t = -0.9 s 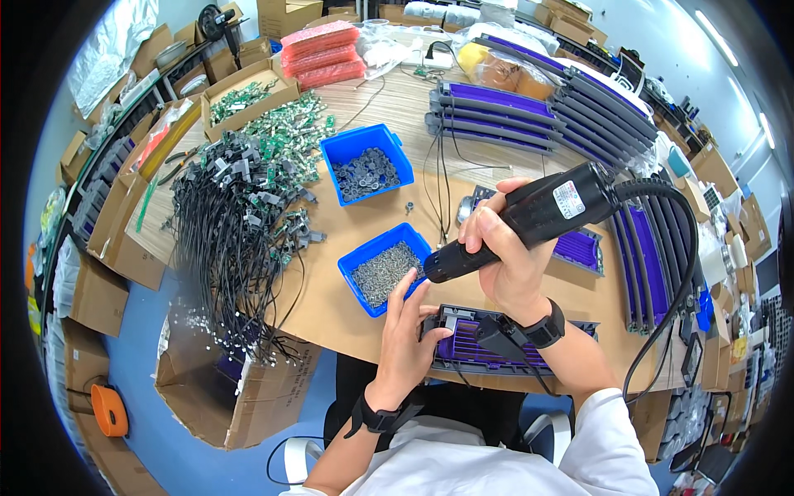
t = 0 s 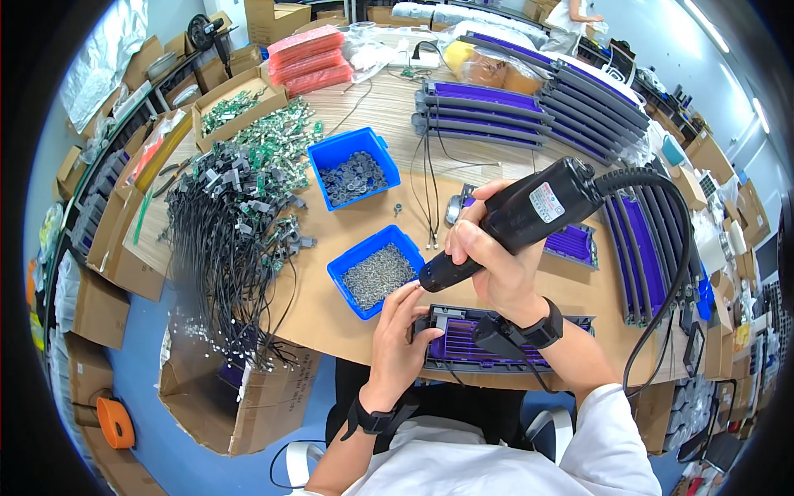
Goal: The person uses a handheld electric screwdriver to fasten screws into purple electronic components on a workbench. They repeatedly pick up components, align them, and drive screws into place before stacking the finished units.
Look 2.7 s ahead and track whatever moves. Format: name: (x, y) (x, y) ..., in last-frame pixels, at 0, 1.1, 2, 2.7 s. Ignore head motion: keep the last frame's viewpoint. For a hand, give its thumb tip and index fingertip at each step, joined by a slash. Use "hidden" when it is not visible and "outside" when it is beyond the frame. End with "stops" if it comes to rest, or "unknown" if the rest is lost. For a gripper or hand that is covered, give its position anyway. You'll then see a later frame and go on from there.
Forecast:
black electric screwdriver: (515, 221) (485, 266) (473, 262) (486, 258)
left hand: (438, 332)/(426, 289) (440, 331)/(432, 305) stops
right hand: (463, 226)/(477, 186) (413, 300)/(427, 257) (413, 309)/(420, 269) (422, 303)/(428, 256)

